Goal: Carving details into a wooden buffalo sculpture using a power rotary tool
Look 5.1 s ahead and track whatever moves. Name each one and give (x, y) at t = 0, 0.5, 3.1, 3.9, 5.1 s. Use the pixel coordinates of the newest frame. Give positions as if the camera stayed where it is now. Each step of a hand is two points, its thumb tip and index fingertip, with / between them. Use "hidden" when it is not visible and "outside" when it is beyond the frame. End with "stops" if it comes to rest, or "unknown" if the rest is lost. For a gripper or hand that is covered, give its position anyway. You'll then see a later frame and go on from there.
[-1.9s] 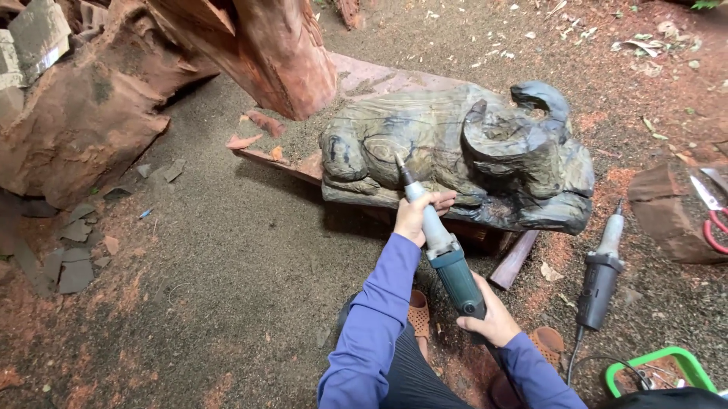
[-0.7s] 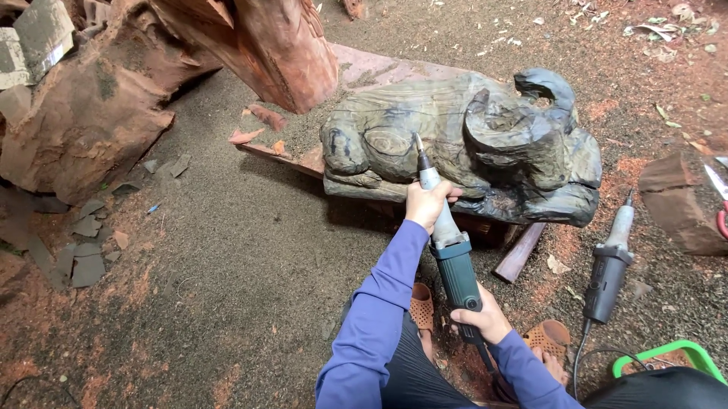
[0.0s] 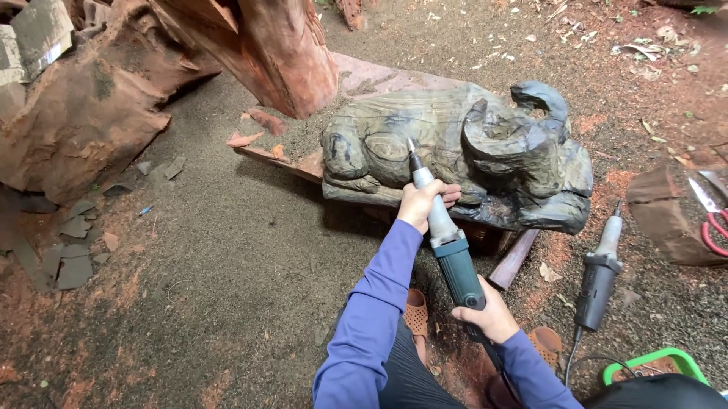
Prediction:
teal and silver rotary tool: (448, 244) (451, 241) (435, 219) (440, 238) (449, 248)
left hand: (441, 185)/(447, 186) (446, 182)/(448, 182) (427, 166)/(429, 169) (437, 179)/(441, 180) (453, 187)/(458, 189)
right hand: (457, 314)/(458, 281) (457, 313)/(455, 283) (467, 277)/(467, 249) (445, 305)/(464, 255) (439, 322)/(471, 265)

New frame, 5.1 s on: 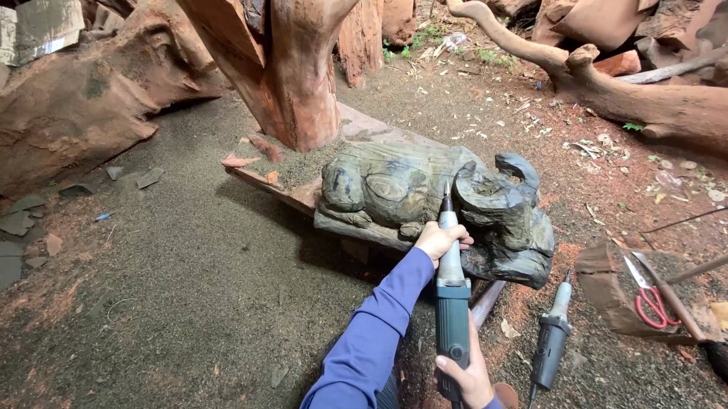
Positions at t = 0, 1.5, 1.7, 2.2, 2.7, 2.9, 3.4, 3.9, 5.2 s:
teal and silver rotary tool: (453, 289) (453, 291) (455, 294) (450, 314) (449, 301) (449, 300) (452, 300) (468, 306) (419, 296)
left hand: (462, 233)/(464, 235) (466, 237)/(466, 244) (466, 235)/(467, 240) (466, 261)/(464, 265) (465, 254)/(456, 251) (460, 249)/(457, 253) (464, 251)/(462, 254) (468, 258)/(467, 263) (413, 243)/(411, 237)
right hand: (440, 361)/(469, 309) (438, 358)/(461, 306) (439, 356)/(468, 305) (430, 373)/(445, 336) (429, 356)/(448, 328) (435, 359)/(450, 326) (437, 357)/(449, 326) (470, 366)/(481, 332) (512, 248)/(565, 224)

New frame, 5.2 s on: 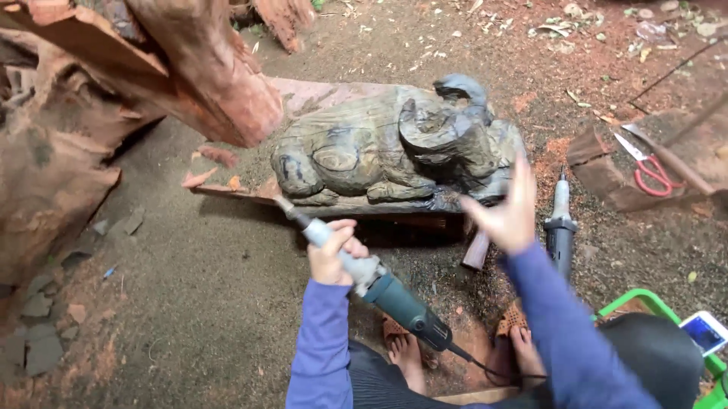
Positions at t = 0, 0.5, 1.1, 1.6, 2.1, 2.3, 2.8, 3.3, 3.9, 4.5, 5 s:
teal and silver rotary tool: (373, 282) (354, 304) (357, 305) (413, 284) (406, 251) (407, 249) (407, 246) (410, 249) (412, 252) (414, 253) (422, 262)
left hand: (351, 231)/(350, 224) (323, 260)/(323, 253) (347, 252)/(350, 246) (424, 231)/(424, 231) (418, 211)/(410, 214) (424, 210)/(411, 204) (421, 209)/(409, 205) (417, 213)/(410, 215) (415, 218)/(414, 220) (419, 219)/(417, 224) (389, 256)/(394, 238)
right hand: (453, 202)/(500, 160) (452, 170)/(465, 87) (393, 307)/(382, 295) (411, 328)/(400, 314) (398, 293)/(395, 285) (391, 291)/(395, 287) (393, 288)/(395, 282) (403, 290)/(402, 281) (408, 292)/(411, 279) (409, 294)/(410, 283) (414, 308)/(404, 296)

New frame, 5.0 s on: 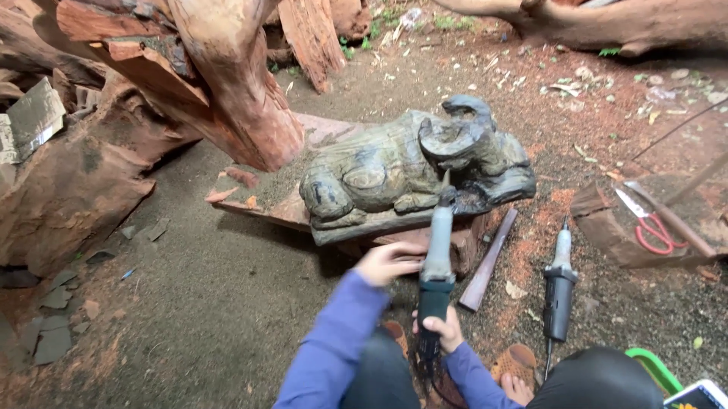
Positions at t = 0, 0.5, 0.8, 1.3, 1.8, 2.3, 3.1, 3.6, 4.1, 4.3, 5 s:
teal and silver rotary tool: (437, 278) (474, 275) (480, 279) (432, 275) stops
left hand: (407, 266)/(411, 252) (272, 407)/(272, 396) (239, 253)/(234, 253) (451, 247)/(438, 241) (447, 242)/(437, 241) (447, 243)/(436, 241) (446, 238)/(435, 238) stops
right hand: (427, 322)/(418, 311) (454, 324)/(445, 302) (458, 323)/(453, 303) (418, 316)/(426, 309) (411, 308)/(420, 304) (414, 308)/(421, 305) (423, 304)/(426, 302) (420, 307)/(424, 304) stops

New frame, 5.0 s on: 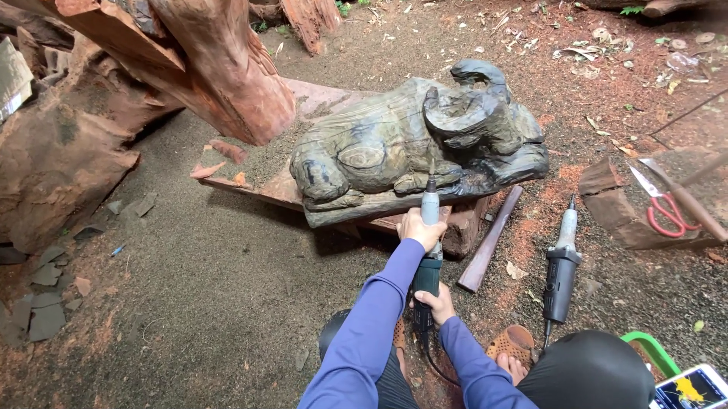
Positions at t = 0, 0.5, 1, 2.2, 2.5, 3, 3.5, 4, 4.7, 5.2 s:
teal and silver rotary tool: (429, 257) (429, 256) (432, 258) (426, 262) (424, 265) (481, 256) (517, 270) (479, 264) (453, 239) (456, 241)
left hand: (444, 225)/(427, 218) (445, 227)/(427, 216) (446, 230)/(429, 217) (432, 232)/(415, 216) (440, 237)/(433, 222) (339, 169)/(337, 173) (323, 143)/(311, 132) (361, 174)/(345, 169) (454, 205)/(450, 212) (468, 209)/(451, 208)
right hand: (410, 295)/(416, 288) (412, 296)/(417, 288) (413, 298)/(417, 289) (412, 301)/(419, 297) (407, 304)/(415, 290) (461, 307)/(447, 283) (487, 318)/(473, 290) (461, 303)/(457, 289) (458, 289)/(463, 277) (446, 285)/(457, 285)

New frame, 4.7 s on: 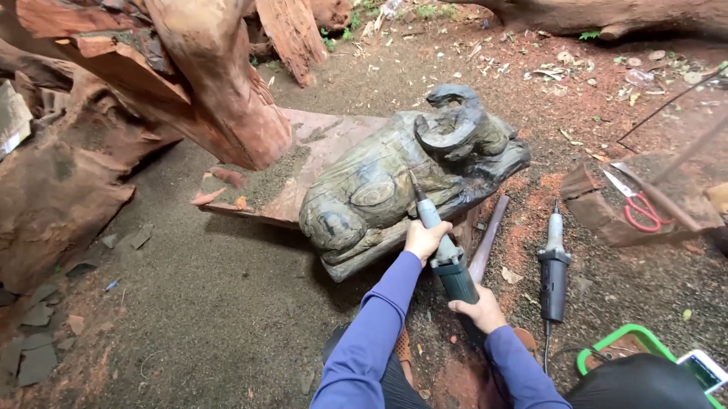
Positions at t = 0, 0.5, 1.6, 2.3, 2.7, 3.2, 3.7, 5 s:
teal and silver rotary tool: (447, 258) (450, 260) (446, 264) (451, 267) (451, 268) (438, 256) (456, 252) (509, 256)
wooden buffalo sculpture: (409, 180) (409, 180) (409, 180) (409, 180) (409, 180) (409, 180) (409, 180) (388, 167)
left hand: (447, 226)/(443, 232) (460, 229)/(444, 228) (456, 231)/(442, 230) (465, 237)/(448, 233) (466, 235)/(449, 232) (448, 219)/(437, 215) (468, 220)/(454, 218) (351, 224)/(302, 211)
right hand: (455, 307)/(458, 294) (443, 304)/(453, 302) (438, 306)/(446, 303) (439, 306)/(443, 304) (439, 305)/(442, 304) (438, 301)/(444, 294) (452, 296)/(461, 292) (495, 309)/(481, 287)

